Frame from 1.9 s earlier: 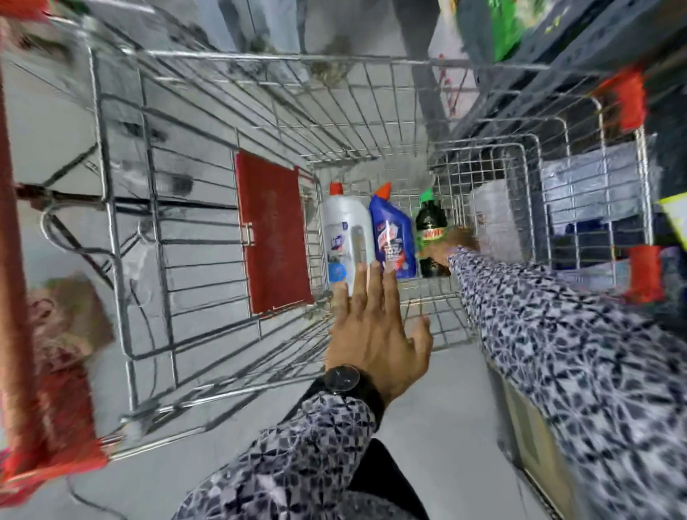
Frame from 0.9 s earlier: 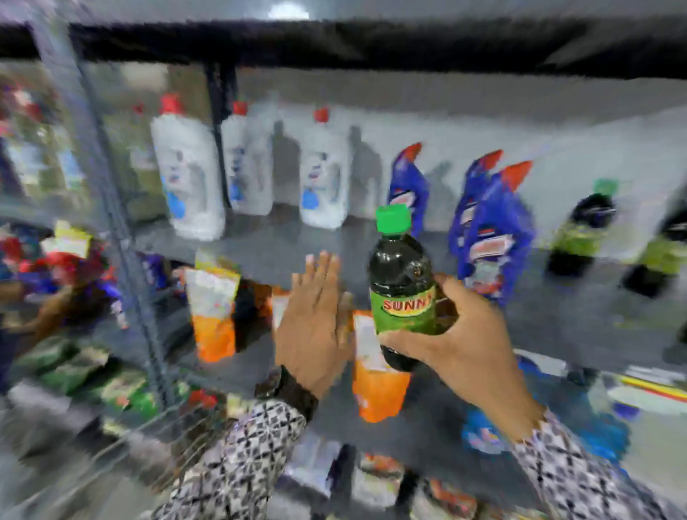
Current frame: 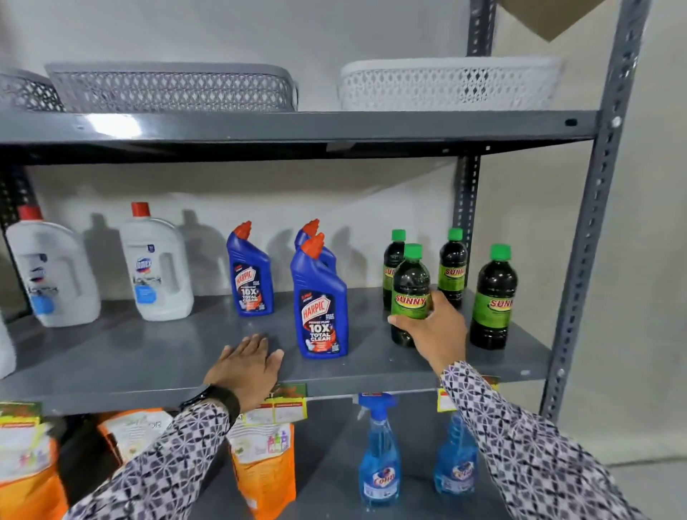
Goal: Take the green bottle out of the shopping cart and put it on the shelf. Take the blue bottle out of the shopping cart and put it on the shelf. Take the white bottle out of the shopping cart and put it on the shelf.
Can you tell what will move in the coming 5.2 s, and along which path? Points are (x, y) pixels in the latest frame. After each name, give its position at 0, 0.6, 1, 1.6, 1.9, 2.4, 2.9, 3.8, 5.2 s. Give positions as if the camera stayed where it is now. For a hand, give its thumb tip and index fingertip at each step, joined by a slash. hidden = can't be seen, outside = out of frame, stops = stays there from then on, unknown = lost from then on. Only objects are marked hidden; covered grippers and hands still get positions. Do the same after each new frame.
blue Harpic bottle with red cap: outside outside outside outside outside outside (87, 462) (216, 299) hidden
left hand: (274, 357)/(267, 339) (245, 346)/(236, 319) outside outside outside outside (70, 516)/(67, 468) (204, 326)/(198, 300) outside
right hand: (390, 319)/(415, 302) (376, 339)/(409, 294) outside outside outside outside (122, 495)/(118, 460) (227, 328)/(236, 299) outside

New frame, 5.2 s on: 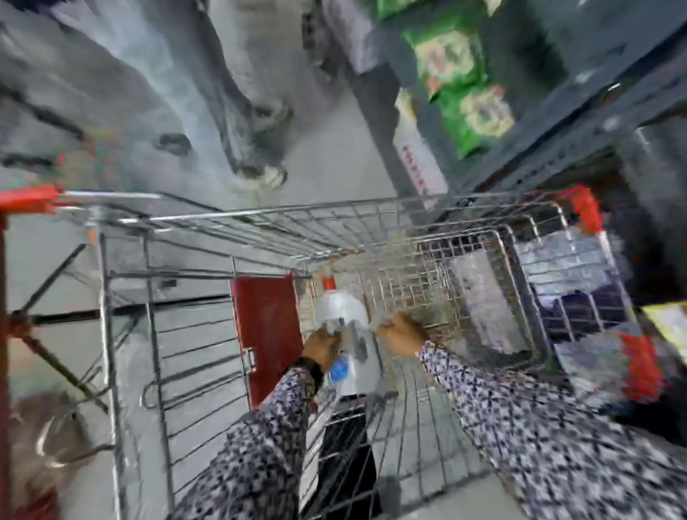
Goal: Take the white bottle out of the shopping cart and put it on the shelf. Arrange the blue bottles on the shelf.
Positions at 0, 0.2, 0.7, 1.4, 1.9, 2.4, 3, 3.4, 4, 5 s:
white Domex bottle with red cap: (348, 340) (346, 336) (369, 340) hidden hidden hidden hidden hidden hidden hidden
left hand: (328, 337)/(342, 342) (322, 346)/(336, 349) (351, 340)/(353, 329) unknown
right hand: (375, 326)/(391, 326) (364, 342)/(374, 339) (382, 342)/(393, 352) unknown

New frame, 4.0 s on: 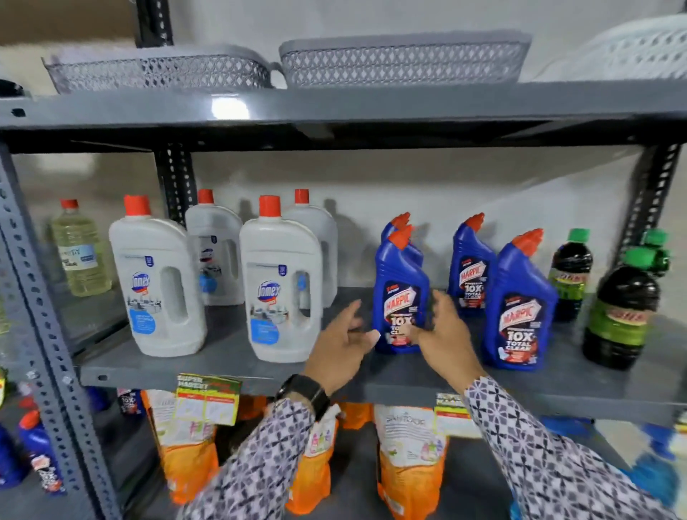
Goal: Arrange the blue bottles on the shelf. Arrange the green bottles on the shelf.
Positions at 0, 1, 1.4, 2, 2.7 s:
dark Sunny bottle with green cap and label: (623, 310) (623, 310) (623, 310) (650, 312) (666, 318)
blue Harpic bottle with red cap: (400, 294) (416, 301) (409, 302) stops
left hand: (376, 335)/(370, 302) (398, 341)/(389, 300) (520, 372)/(540, 343) (643, 338)/(635, 306) (672, 355)/(633, 310)
right hand: (401, 334)/(418, 300) (429, 352)/(446, 307) (601, 365)/(607, 331) (658, 354)/(652, 318) (670, 370)/(676, 319)

